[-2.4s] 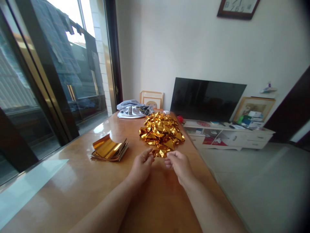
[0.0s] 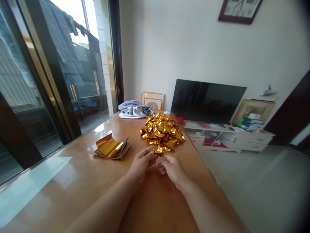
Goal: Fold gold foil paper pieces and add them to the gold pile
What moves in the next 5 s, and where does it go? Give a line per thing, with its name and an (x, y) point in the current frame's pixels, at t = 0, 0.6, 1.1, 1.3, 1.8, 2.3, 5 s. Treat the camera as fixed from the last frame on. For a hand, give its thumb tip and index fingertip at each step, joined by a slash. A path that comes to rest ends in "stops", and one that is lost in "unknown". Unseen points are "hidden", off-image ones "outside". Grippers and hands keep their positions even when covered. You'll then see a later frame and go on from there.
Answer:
left hand: (155, 153)/(155, 148) (157, 153)/(157, 147) (156, 154)/(157, 148) (155, 153)/(155, 149) (152, 155)/(152, 152) (151, 154)/(150, 154) unknown
right hand: (161, 161)/(158, 157) (171, 151)/(168, 154) (168, 156)/(168, 158) (167, 156)/(166, 157) (164, 159)/(162, 164) (164, 158)/(162, 164) (164, 157)/(165, 165)

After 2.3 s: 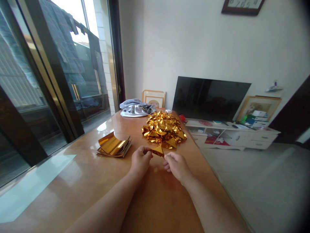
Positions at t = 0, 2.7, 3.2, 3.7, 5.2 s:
folded gold foil piece: (158, 151) hidden (143, 130) stops
gold foil sheet with white back: (112, 143) (112, 143) (112, 143) (119, 145) (113, 143)

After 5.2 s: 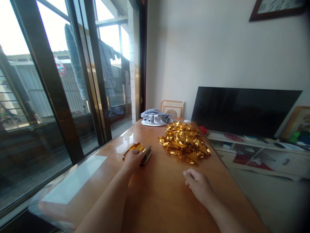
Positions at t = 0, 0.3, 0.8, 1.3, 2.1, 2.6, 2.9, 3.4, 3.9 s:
gold foil sheet with white back: (137, 150) (139, 148) (145, 142) (179, 166) (178, 177) (179, 177) stops
left hand: (144, 154)/(143, 159) (143, 154)/(142, 157) (148, 147)/(145, 150) (174, 160)/(171, 162) (181, 193)/(177, 183) (175, 196)/(175, 192) (175, 194)/(174, 195) stops
right hand: (186, 172)/(187, 182) (186, 172)/(187, 182) (186, 171)/(187, 180) (193, 167)/(193, 156) (186, 177)/(184, 176) (187, 176)/(186, 179) (192, 180)/(192, 183) (190, 196)/(188, 195) (188, 194)/(192, 201)

